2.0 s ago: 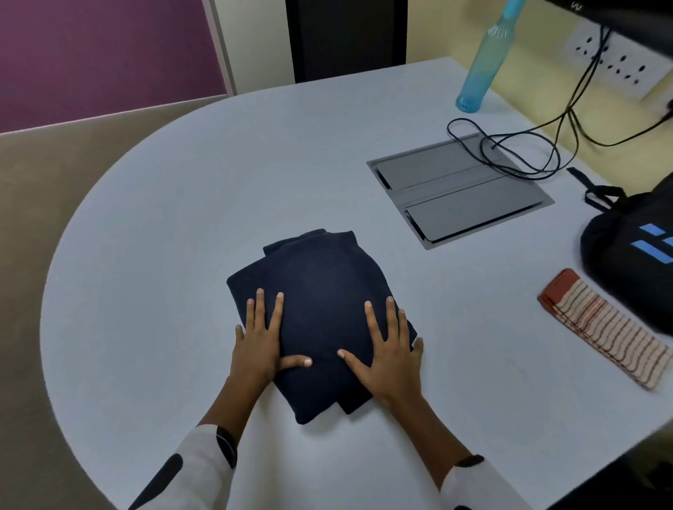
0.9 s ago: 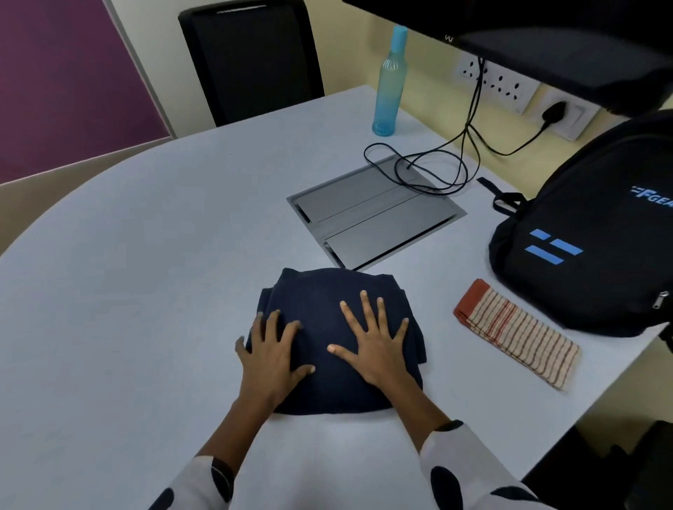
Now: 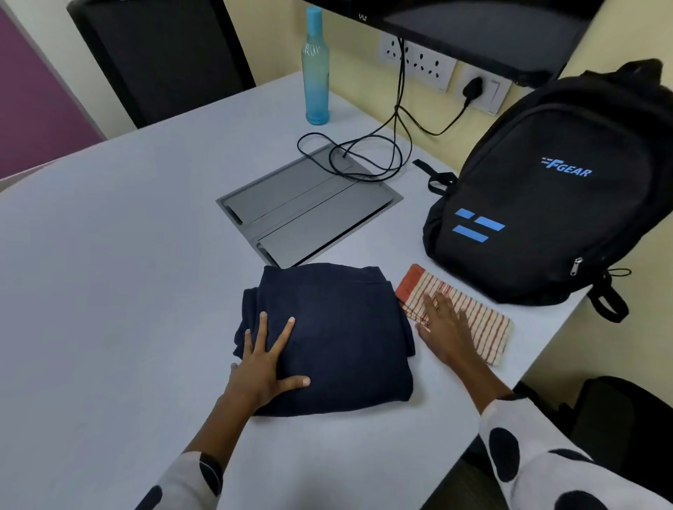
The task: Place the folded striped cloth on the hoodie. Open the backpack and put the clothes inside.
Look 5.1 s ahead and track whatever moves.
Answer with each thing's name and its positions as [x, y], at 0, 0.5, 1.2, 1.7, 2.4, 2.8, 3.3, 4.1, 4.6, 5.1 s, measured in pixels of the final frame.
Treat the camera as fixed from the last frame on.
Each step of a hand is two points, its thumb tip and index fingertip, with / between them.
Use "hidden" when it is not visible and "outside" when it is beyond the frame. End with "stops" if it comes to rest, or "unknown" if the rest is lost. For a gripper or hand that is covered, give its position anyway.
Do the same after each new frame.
navy blue hoodie: [331, 339] [331, 339] [331, 339] [331, 339] [315, 351] [356, 355] [419, 347] [430, 328] stops
red and cream striped cloth: [454, 313] [440, 296] [325, 319] [327, 318] [325, 319] [368, 331] [439, 319] [453, 311] stops
black backpack with blue logo: [547, 195] [547, 195] [547, 195] [547, 195] [547, 195] [547, 195] [547, 195] [547, 195] [534, 205] [537, 208]
left hand: [314, 381]/[290, 317] [313, 382]/[288, 317] [246, 342]/[248, 314] [304, 335]/[284, 300] [297, 349]/[283, 316] [330, 345]/[334, 310] [399, 323]/[405, 291] [492, 232]/[500, 196] [546, 174]/[573, 121] [567, 144]/[603, 92]
right hand: [420, 328]/[430, 296] [435, 277]/[434, 263] [313, 364]/[293, 329] [309, 332]/[311, 298] [288, 323]/[290, 284] [342, 317]/[354, 285] [416, 301]/[433, 275] [581, 171]/[592, 150] [615, 144]/[654, 117] [618, 140]/[615, 128]

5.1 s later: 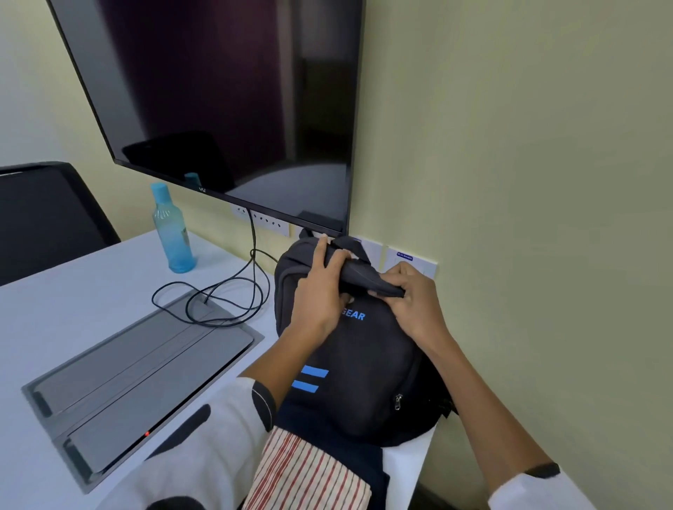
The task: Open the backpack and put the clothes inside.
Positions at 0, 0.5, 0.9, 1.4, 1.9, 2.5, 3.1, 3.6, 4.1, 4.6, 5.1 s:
black backpack with blue logo: [355, 342] [289, 312] [78, 397] outside outside outside outside outside outside outside outside
left hand: [340, 293]/[349, 253] [216, 242]/[229, 218] outside outside unknown
right hand: [372, 288]/[368, 278] [290, 231]/[273, 209] [39, 295]/[20, 256] outside unknown

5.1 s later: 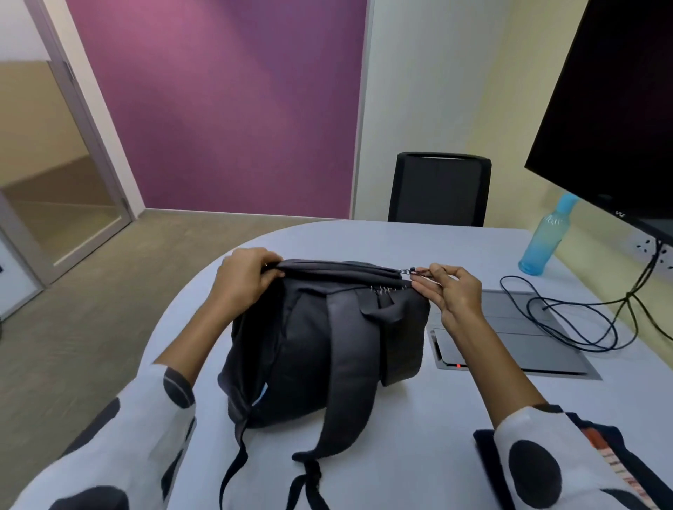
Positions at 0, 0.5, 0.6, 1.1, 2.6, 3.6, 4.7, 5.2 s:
navy blue hoodie: [605, 447] [605, 447] [605, 447] [605, 447] [605, 447] outside [594, 463] [593, 453]
red and cream striped cloth: [615, 465] [615, 465] [615, 465] [615, 465] [615, 465] outside [607, 454] [603, 450]
black backpack with blue logo: [321, 342] [340, 374] [338, 372] [299, 344] [382, 395] [393, 391] stops
left hand: [278, 271]/[280, 264] [394, 301]/[374, 298] [382, 288]/[370, 295] [309, 246]/[311, 243] [388, 379]/[396, 358] [358, 301]/[357, 300] stops
right hand: [432, 269]/[432, 271] [411, 263]/[412, 266] [422, 270]/[422, 272] [380, 308]/[382, 306] [422, 414]/[449, 348] outside/[570, 458] outside/[561, 443] [546, 492]/[573, 438]

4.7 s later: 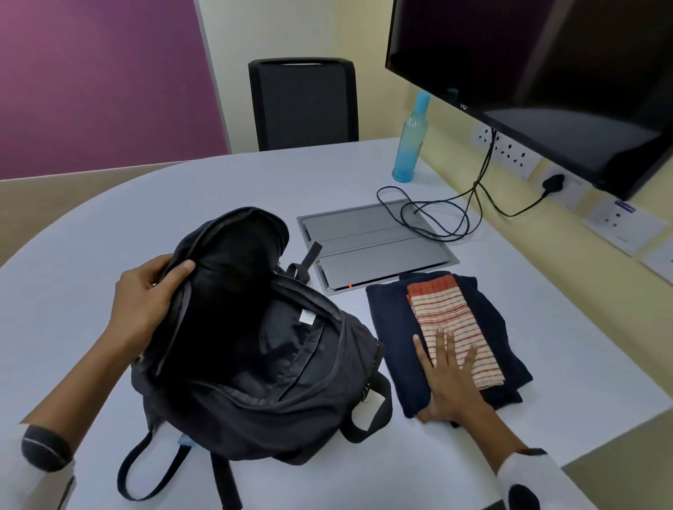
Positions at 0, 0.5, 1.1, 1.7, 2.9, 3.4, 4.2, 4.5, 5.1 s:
navy blue hoodie: [444, 345] [445, 334] [391, 253] [168, 313] [246, 354] [234, 361] [186, 350] stops
red and cream striped cloth: [454, 331] [453, 327] [354, 310] [219, 286] [251, 328] [234, 330] [201, 352] stops
black backpack with blue logo: [252, 347] [252, 345] [227, 330] [194, 347] [161, 305] [206, 332] [190, 360] [165, 372] [194, 383]
left hand: [191, 260]/[195, 255] [185, 260]/[191, 259] [125, 226]/[136, 241] [63, 228]/[76, 240] [82, 184]/[103, 174] [86, 191]/[102, 185] [95, 235]/[109, 223] [69, 247]/[79, 227] [159, 242]/[165, 219]
right hand: [407, 411]/[425, 331] [419, 372]/[435, 322] [411, 255]/[420, 251] [229, 347]/[200, 327] [180, 350]/[195, 309] [255, 336]/[275, 293] [274, 331]/[313, 351] [178, 365]/[214, 379] [262, 304]/[292, 346]

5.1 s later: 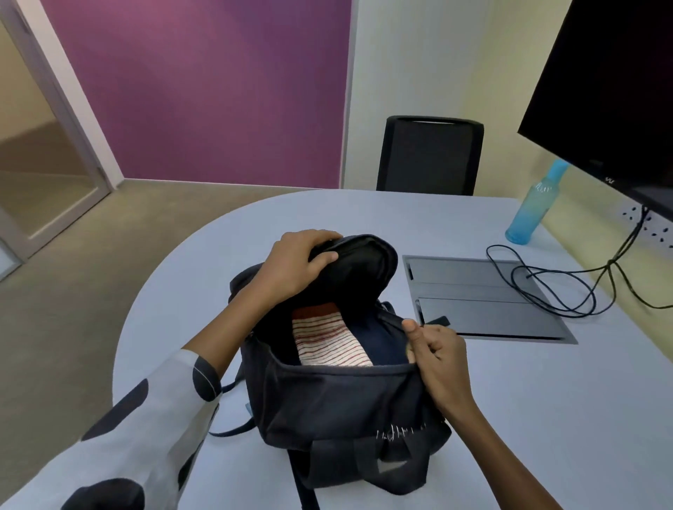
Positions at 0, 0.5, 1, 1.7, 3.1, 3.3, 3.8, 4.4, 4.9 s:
black backpack with blue logo: [336, 368] [346, 372] [335, 372] [342, 363] [337, 358] [329, 364] [335, 381] [322, 376] [329, 342]
left hand: [334, 250]/[340, 234] [370, 261]/[362, 224] [365, 292]/[371, 274] [402, 282]/[388, 273] [387, 286]/[390, 295] [373, 271]/[377, 285] [379, 275]/[379, 290] [340, 248]/[350, 273] [252, 237]/[271, 253]
right hand: [409, 320]/[422, 365] [416, 327]/[410, 322] [384, 319]/[378, 304] [407, 291]/[408, 287] [398, 304]/[381, 301] [391, 311]/[375, 308] [390, 304]/[379, 302] [359, 307]/[352, 294] [398, 281]/[392, 269]

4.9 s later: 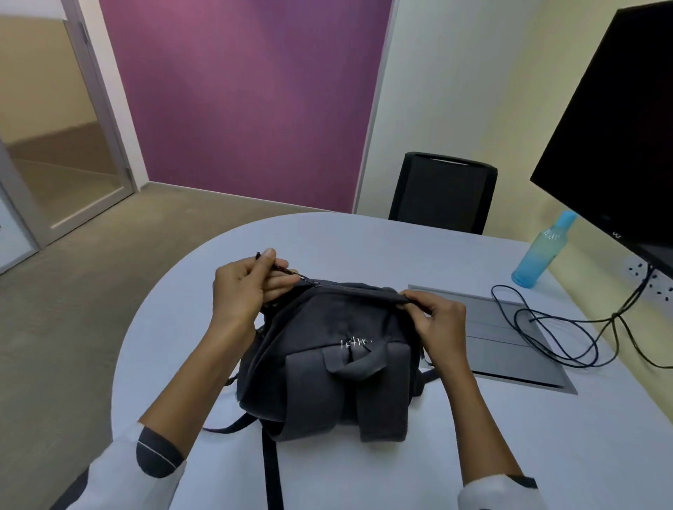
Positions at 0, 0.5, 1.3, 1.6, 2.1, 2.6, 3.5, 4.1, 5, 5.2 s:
black backpack with blue logo: [331, 358] [318, 366] [360, 369] [367, 372] [368, 374] [390, 388] [430, 382] [445, 383] outside outside
left hand: [274, 250]/[289, 266] [270, 252]/[283, 269] [288, 281]/[302, 299] [276, 290]/[288, 306] [252, 327]/[264, 337] [291, 357]/[289, 373] [439, 320]/[436, 300] [462, 314]/[464, 309] outside outside
right hand: [403, 307]/[398, 295] [305, 300]/[307, 296] [368, 325]/[351, 307] [319, 330]/[316, 323] [340, 335]/[335, 330] [442, 390]/[427, 383] [512, 401]/[513, 409] [551, 398]/[556, 398] outside outside

